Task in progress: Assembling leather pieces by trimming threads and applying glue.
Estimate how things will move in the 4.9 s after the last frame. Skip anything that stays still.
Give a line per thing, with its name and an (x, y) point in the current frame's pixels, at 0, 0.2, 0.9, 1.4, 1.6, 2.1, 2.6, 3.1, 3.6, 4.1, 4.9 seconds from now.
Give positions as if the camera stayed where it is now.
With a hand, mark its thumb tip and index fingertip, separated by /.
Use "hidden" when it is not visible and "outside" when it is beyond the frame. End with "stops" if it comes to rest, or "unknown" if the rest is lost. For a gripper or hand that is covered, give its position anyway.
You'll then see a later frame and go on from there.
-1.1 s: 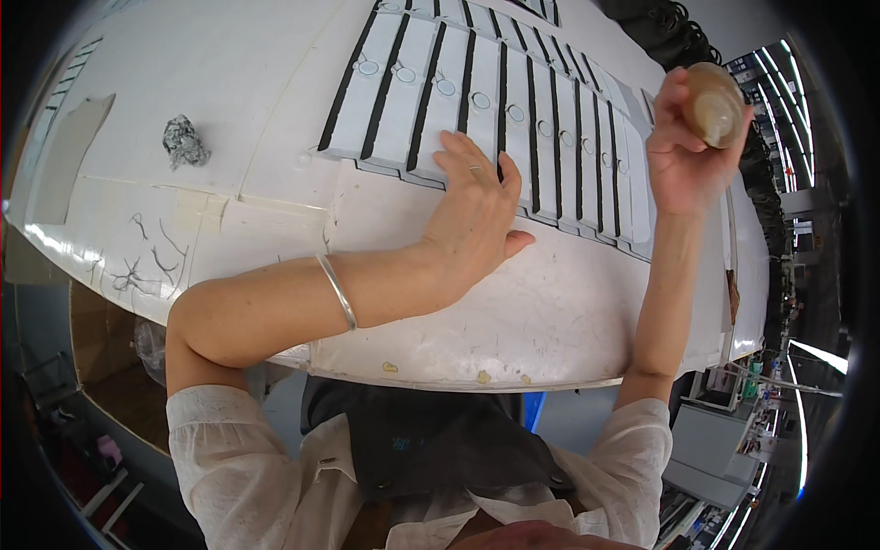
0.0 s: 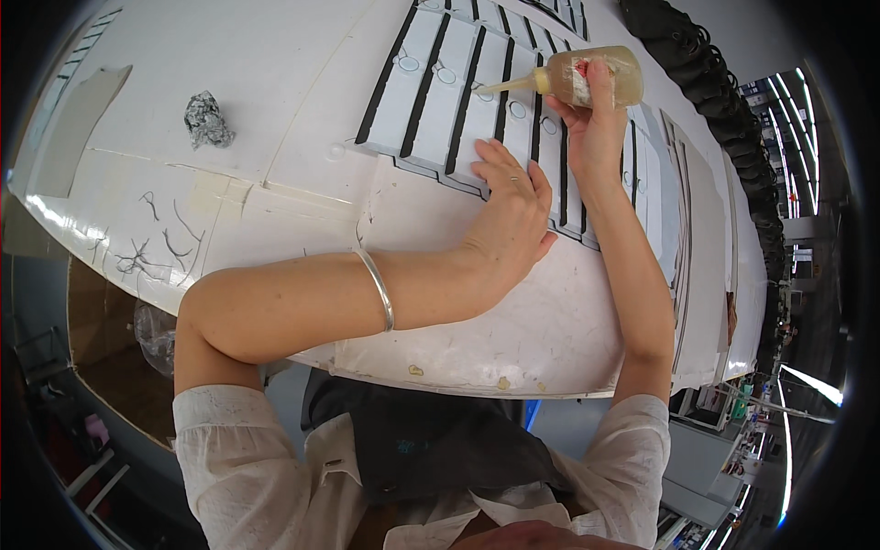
amber glue squeeze bottle: (591, 77) (593, 77) (639, 58) (573, 48) (563, 48) (559, 53) (589, 26) (529, 25) (519, 23) (507, 22) (814, 283)
right hand: (600, 64)/(583, 60) (600, 63)/(584, 59) (684, 56)/(630, 30) (580, 36)/(564, 30) (571, 34)/(554, 32) (565, 37)/(550, 35) (633, 23)/(576, 4) (538, 13)/(524, 11) (519, 10)/(515, 6) (514, 8)/(500, 7) (786, 261)/(794, 210)

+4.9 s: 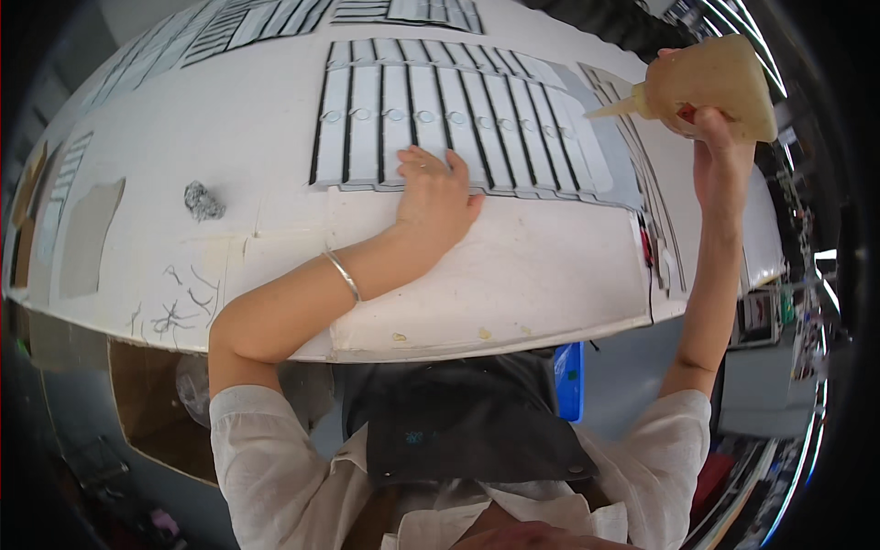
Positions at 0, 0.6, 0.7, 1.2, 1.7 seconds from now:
amber glue squeeze bottle: (703, 91) (679, 165) (676, 158) (686, 152) (686, 152)
batch of pale black-edged leather pieces: (465, 110) (465, 110) (465, 110) (465, 110) (468, 141)
left hand: (471, 195)/(444, 152) (436, 202)/(427, 160) (432, 209)/(425, 162) (399, 191)/(370, 157) (299, 127)/(300, 150)
right hand: (691, 105)/(683, 61) (682, 165)/(670, 155) (678, 158)/(670, 153) (638, 175)/(636, 152) (589, 138)/(584, 147)

